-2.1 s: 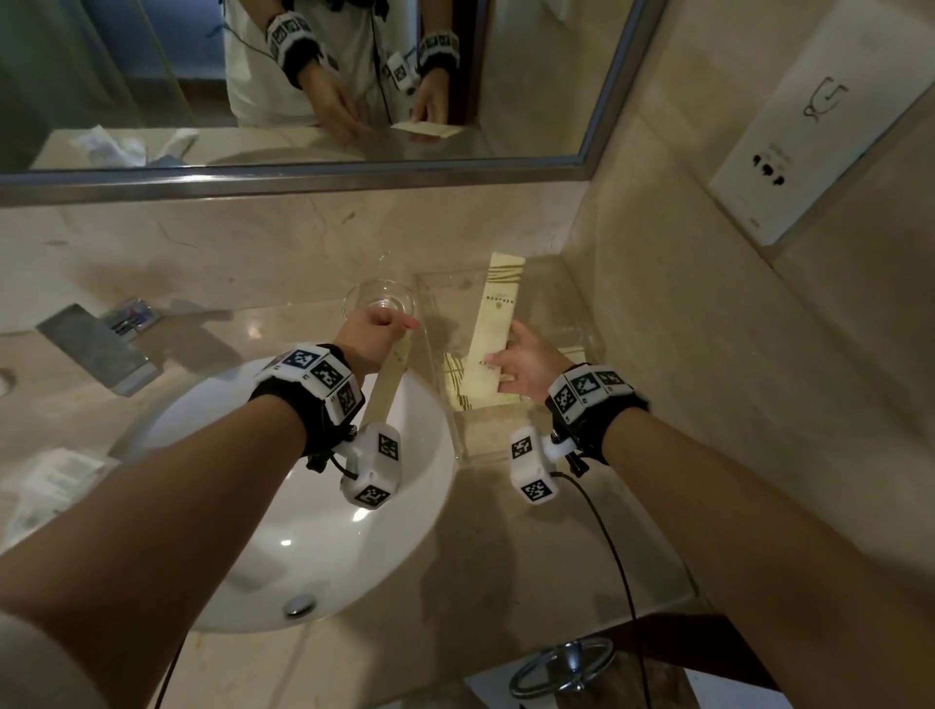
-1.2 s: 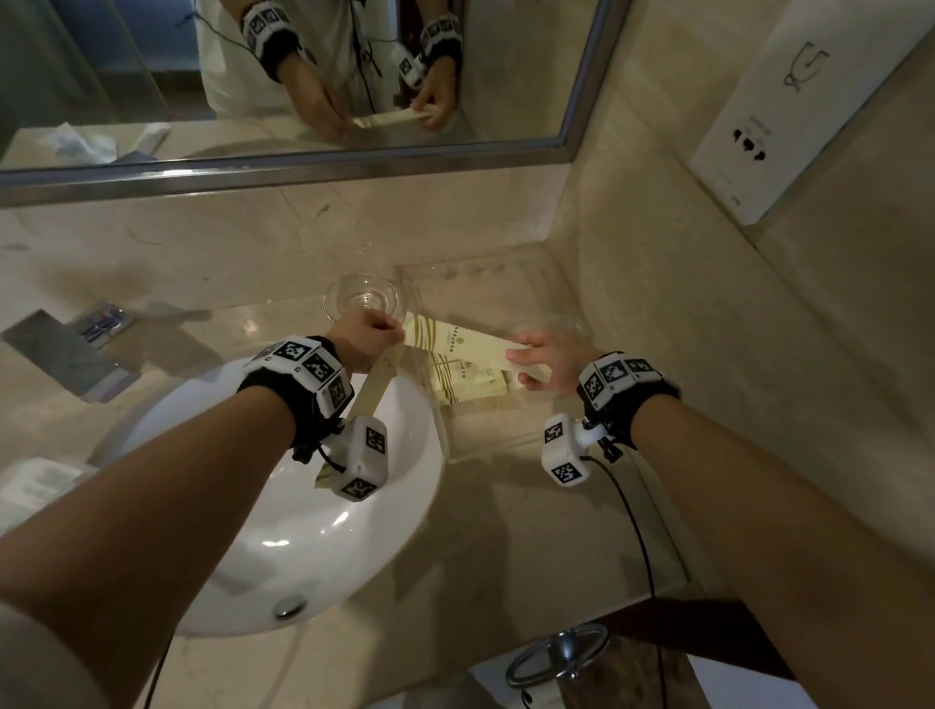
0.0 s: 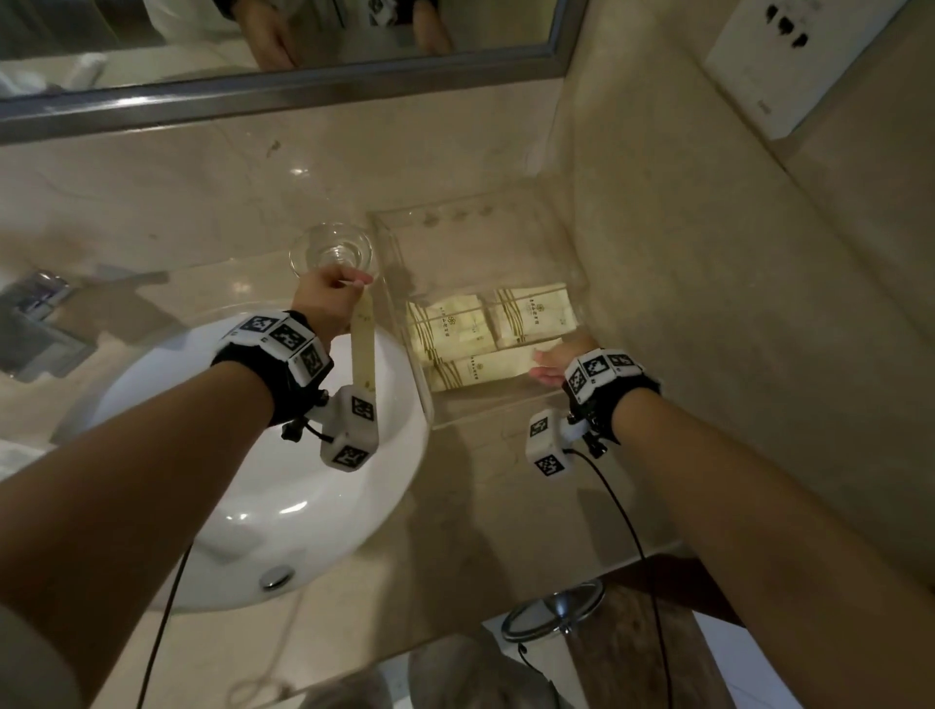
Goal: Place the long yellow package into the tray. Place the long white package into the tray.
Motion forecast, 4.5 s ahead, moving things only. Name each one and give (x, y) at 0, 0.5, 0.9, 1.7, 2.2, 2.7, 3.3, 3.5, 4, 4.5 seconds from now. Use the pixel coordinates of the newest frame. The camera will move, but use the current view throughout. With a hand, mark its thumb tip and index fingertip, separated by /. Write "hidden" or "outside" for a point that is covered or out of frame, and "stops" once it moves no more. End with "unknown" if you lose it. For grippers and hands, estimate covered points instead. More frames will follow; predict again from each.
long yellow package: (362, 345) (369, 347) (408, 332) (474, 277) (491, 334) (493, 365) (489, 366) (491, 367) hidden hidden
left hand: (358, 286)/(375, 283) (362, 280)/(379, 277) (390, 242)/(410, 236) (433, 307)/(425, 302) (439, 341)/(440, 333) (436, 364)/(439, 358) (432, 350)/(431, 353) (411, 337)/(406, 340) (117, 343)/(123, 355) outside
right hand: (529, 355)/(527, 359) (522, 359)/(539, 373) (476, 308)/(478, 334) (480, 276)/(481, 289) (534, 323)/(557, 315) (537, 352)/(558, 343) (543, 354)/(547, 347) unknown

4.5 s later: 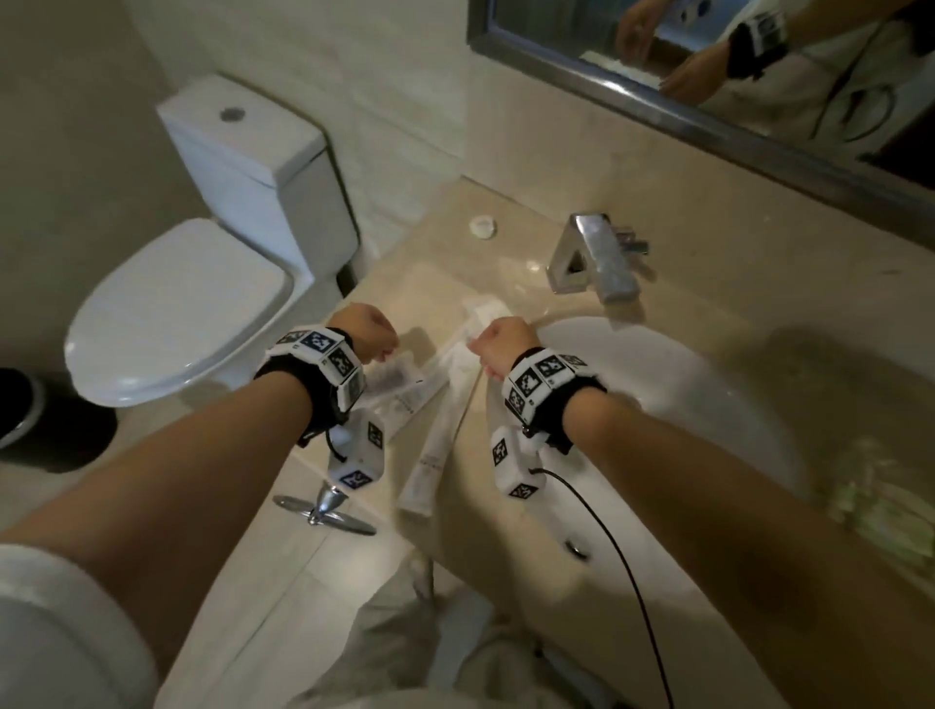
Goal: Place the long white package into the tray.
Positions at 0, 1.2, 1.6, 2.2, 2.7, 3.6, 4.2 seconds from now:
long white package: (443, 428) (445, 436) (448, 431) (493, 385) (607, 307) outside outside
long white package: (424, 387) (424, 387) (424, 387) (441, 369) (491, 244) (918, 367) outside
left hand: (398, 342)/(392, 344) (394, 337)/(397, 310) (406, 350)/(407, 343) (440, 377)/(435, 373) (501, 263)/(494, 246) (930, 381)/(918, 363) outside
right hand: (465, 341)/(473, 355) (448, 365)/(484, 368) (466, 378)/(471, 379) (522, 347)/(526, 348) (671, 281)/(679, 290) outside (900, 525)/(916, 546)

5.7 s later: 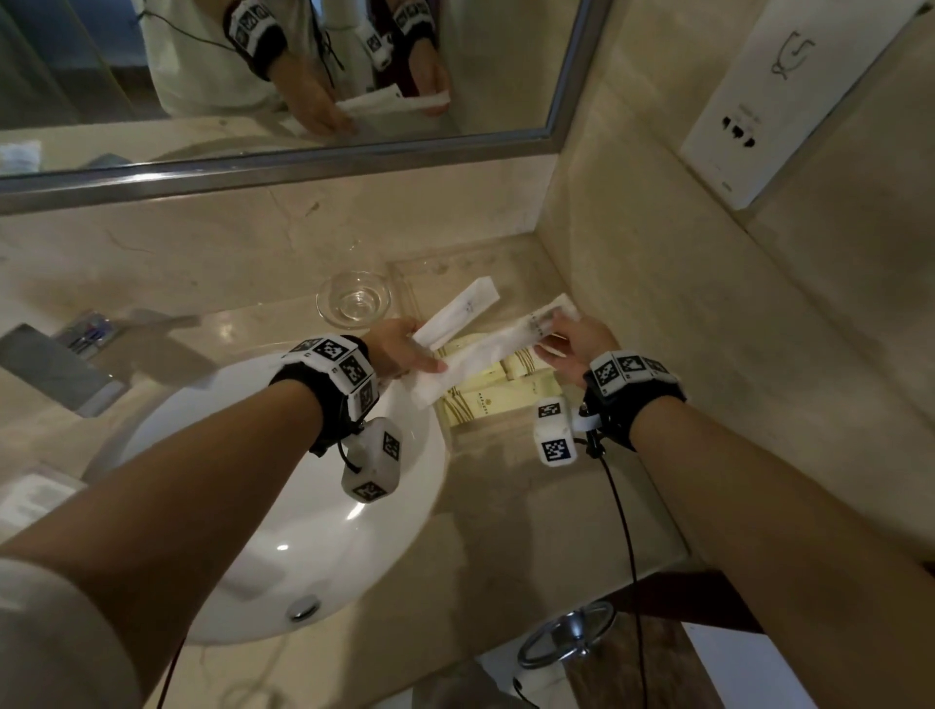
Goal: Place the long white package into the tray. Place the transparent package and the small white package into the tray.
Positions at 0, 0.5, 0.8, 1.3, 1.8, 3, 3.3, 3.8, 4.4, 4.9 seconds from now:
long white package: (497, 348) (518, 390) (512, 419) (512, 420) (512, 420) (512, 420) hidden hidden hidden hidden
long white package: (427, 338) (454, 368) (460, 395) (461, 375) (447, 304) (523, 404) (519, 414) hidden hidden hidden
left hand: (446, 369)/(436, 345) (454, 400)/(447, 385) (458, 414)/(448, 399) (475, 386)/(460, 386) (456, 299)/(463, 297) (461, 409)/(455, 400) (465, 418)/(452, 408) (294, 376)/(285, 383) outside outside
right hand: (546, 323)/(540, 320) (570, 362)/(575, 377) (569, 388)/(579, 400) (563, 381)/(588, 370) (479, 375)/(480, 374) (580, 389)/(593, 391) (581, 388)/(593, 381) (380, 335)/(390, 344) outside outside

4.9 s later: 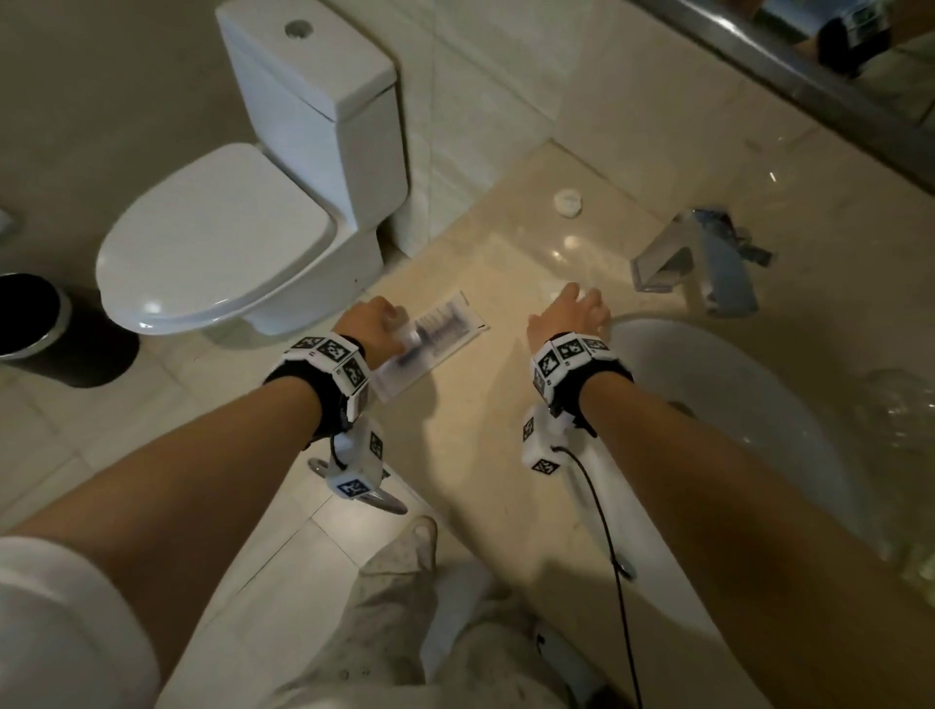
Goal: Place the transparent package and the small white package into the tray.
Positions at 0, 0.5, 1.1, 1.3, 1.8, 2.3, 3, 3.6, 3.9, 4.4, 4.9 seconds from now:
transparent razor package: (424, 345) (452, 340) (467, 313) (459, 308) (474, 300) (495, 289) (751, 323) outside outside outside outside
small white package: (564, 295) (552, 303) (550, 306) (548, 306) (538, 338) (572, 318) (833, 382) outside outside outside outside
left hand: (408, 349)/(390, 316) (445, 343)/(433, 331) (470, 330)/(462, 316) (460, 319)/(450, 308) (474, 303)/(464, 295) (489, 286)/(518, 231) (815, 334)/(802, 330) outside outside outside outside
right hand: (541, 317)/(569, 294) (574, 326)/(570, 330) (553, 329)/(572, 298) (523, 354)/(546, 302) (552, 353)/(551, 335) (584, 340)/(584, 339) (847, 400)/(846, 385) outside outside outside outside

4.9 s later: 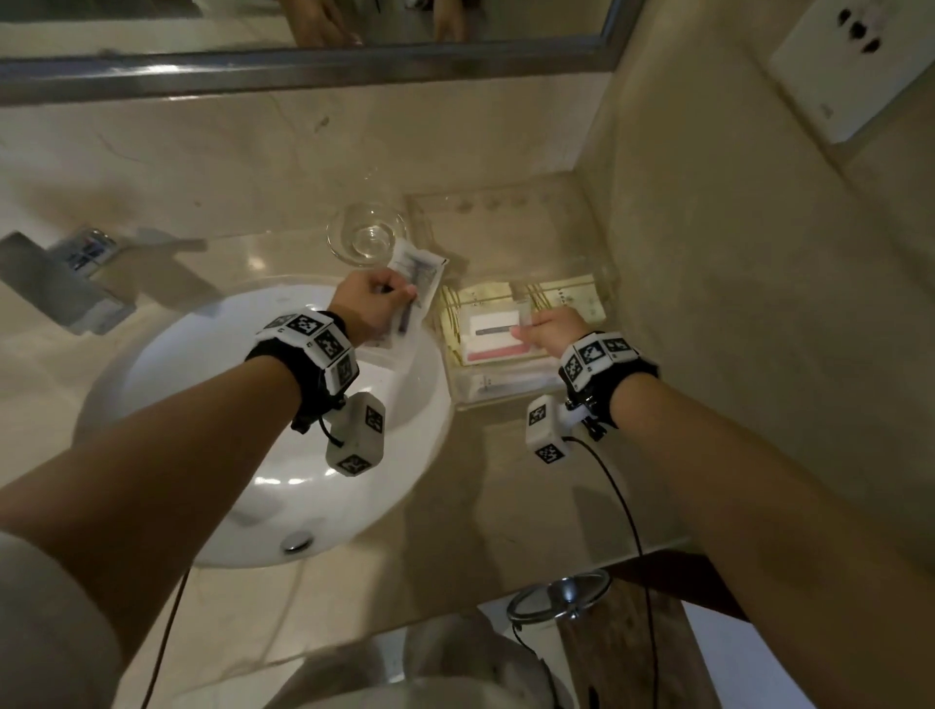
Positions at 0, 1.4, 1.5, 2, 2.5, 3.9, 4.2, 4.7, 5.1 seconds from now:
transparent razor package: (403, 303) (504, 333) (511, 324) (507, 319) (520, 294) (526, 328) (524, 337) (534, 318) (521, 346)
left hand: (412, 285)/(412, 296) (480, 344)/(486, 324) (478, 344)/(478, 324) (474, 305)/(480, 287) (484, 281)/(473, 266) (490, 309)/(485, 305) (489, 307)/(485, 309) (487, 330)/(489, 321) (519, 325)/(511, 299)
right hand: (509, 329)/(517, 333) (549, 299)/(544, 295) (565, 290)/(558, 287) (516, 321)/(512, 337) (521, 340)/(510, 322) (540, 355)/(533, 339) (542, 358)/(540, 349) (563, 303)/(568, 285) (534, 313)/(534, 310)

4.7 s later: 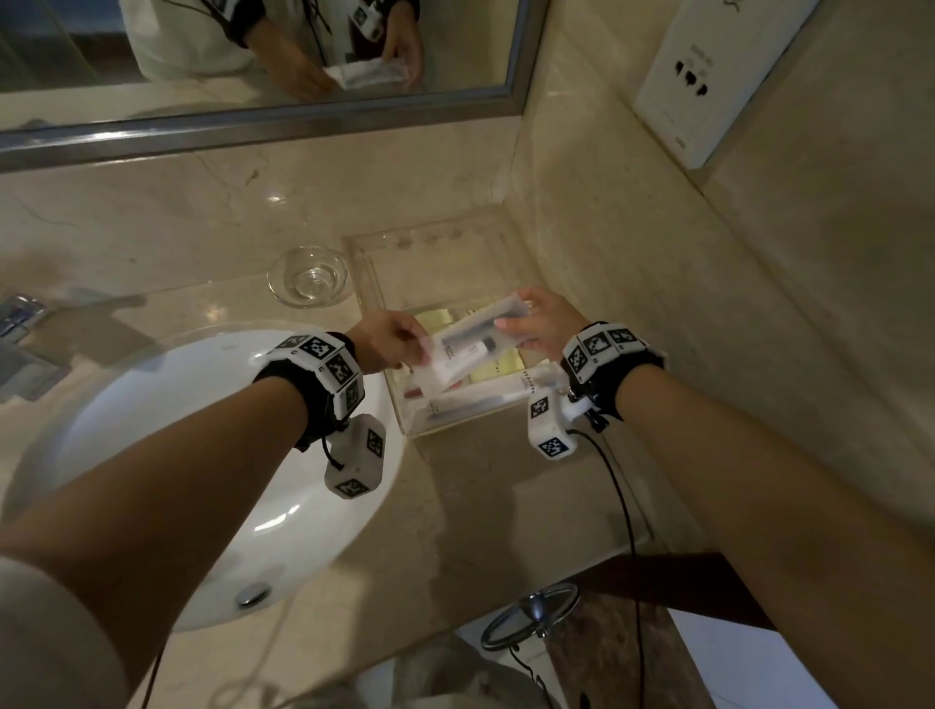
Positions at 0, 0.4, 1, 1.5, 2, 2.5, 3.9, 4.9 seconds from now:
transparent razor package: (470, 342) (459, 370) (443, 331) (466, 337) (491, 348) (496, 365) hidden hidden
left hand: (427, 358)/(426, 349) (454, 350)/(447, 326) (436, 310)/(434, 310) (437, 301)/(421, 301) (445, 349)/(446, 341) (445, 356)/(451, 344) (385, 359)/(398, 345) (380, 336)/(384, 345)
right hand: (496, 325)/(502, 309) (468, 337)/(469, 335) (466, 366)/(465, 362) (499, 378)/(498, 373) (535, 332)/(533, 338) (549, 337)/(549, 335) (452, 341)/(449, 343) (458, 346)/(458, 341)

